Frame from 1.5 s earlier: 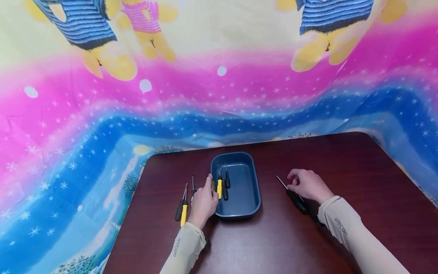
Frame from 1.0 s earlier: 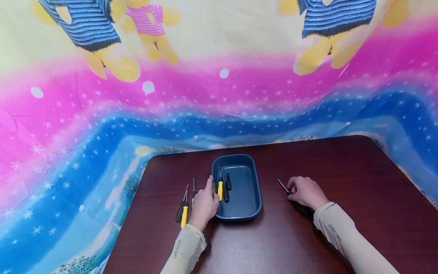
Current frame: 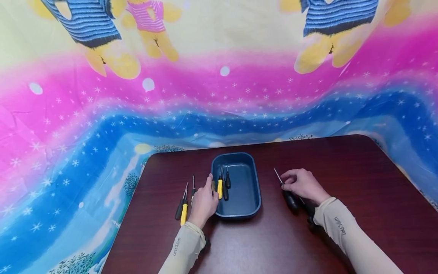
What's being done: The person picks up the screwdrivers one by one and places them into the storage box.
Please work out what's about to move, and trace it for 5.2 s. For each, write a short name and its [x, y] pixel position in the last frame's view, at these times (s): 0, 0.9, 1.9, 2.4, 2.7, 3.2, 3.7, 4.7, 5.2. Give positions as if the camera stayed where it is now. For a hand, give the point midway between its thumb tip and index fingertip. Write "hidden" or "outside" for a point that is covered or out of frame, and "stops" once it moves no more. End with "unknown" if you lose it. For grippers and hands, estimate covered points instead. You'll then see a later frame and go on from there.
thick black-handled screwdriver: [286, 191] [272, 180] [240, 173] [234, 175] [231, 177] [233, 183] stops
right hand: [284, 183] [273, 167] [242, 162] [235, 165] [233, 167] [232, 173] stops

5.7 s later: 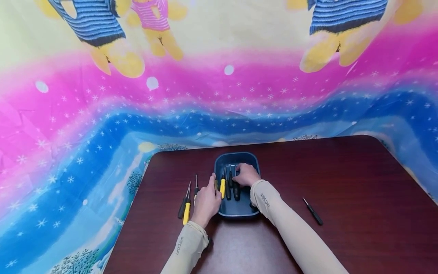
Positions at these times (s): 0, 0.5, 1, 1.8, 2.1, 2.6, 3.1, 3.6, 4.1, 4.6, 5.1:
small slim black screwdriver: [313, 212] [313, 212] [313, 212] [313, 212] [313, 212] [313, 212] [312, 209] [302, 201] [283, 191] [257, 187] [234, 193]
right hand: [236, 174] [236, 172] [233, 167] [286, 172] [308, 188] [312, 207] [314, 209] [303, 200] [283, 189] [258, 186] [236, 193]

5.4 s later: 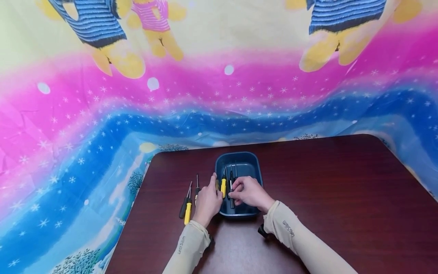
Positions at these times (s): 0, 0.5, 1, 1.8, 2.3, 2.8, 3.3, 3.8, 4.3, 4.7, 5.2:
small slim black screwdriver: [231, 195] [233, 198] [233, 202] stops
left hand: [220, 182] [220, 182] [220, 182] [220, 182] [220, 182] [220, 182] [220, 182] [220, 182] [220, 182] [220, 182] [198, 186]
right hand: [233, 194] [234, 197] [234, 199] [234, 203] [235, 203] [234, 201] [247, 179] [260, 167] [261, 170] stops

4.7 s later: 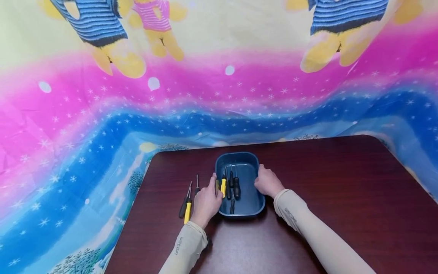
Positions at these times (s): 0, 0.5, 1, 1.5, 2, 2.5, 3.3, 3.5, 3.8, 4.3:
long black-handled screwdriver: [184, 204] [184, 201] [185, 198] [187, 198] [187, 197] [187, 191] [211, 184] [217, 180] [227, 179] [235, 173]
left hand: [220, 182] [198, 186] [188, 196] [189, 202] [188, 201] [189, 193] [213, 184] [219, 182] [228, 179] [238, 171]

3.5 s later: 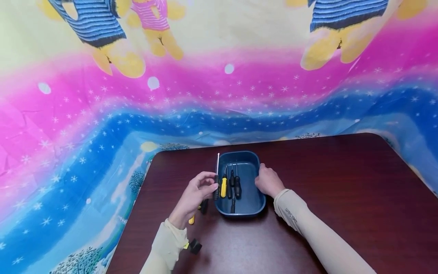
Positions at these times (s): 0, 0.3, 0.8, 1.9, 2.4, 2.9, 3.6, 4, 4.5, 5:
long black-handled screwdriver: [217, 180] [226, 178] [235, 172] [249, 171] [250, 173] [252, 175] [253, 180] stops
left hand: [219, 181] [228, 178] [238, 170] [252, 172] [254, 173] [256, 175] [258, 179] [257, 182] stops

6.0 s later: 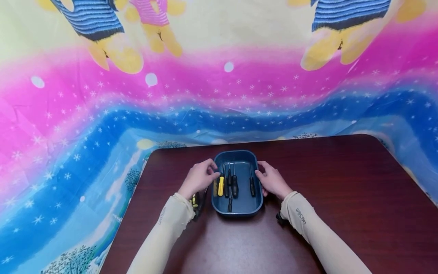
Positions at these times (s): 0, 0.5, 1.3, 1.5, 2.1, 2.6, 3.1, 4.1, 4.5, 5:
yellow-handled screwdriver with black collar: [190, 204] [190, 204] [190, 205] [189, 205] [187, 205] [188, 199] [197, 189] [225, 181] [234, 177] [239, 175]
left hand: [220, 173] [194, 187] [193, 203] [192, 204] [191, 203] [192, 197] [199, 186] [227, 177] [236, 173] [242, 170]

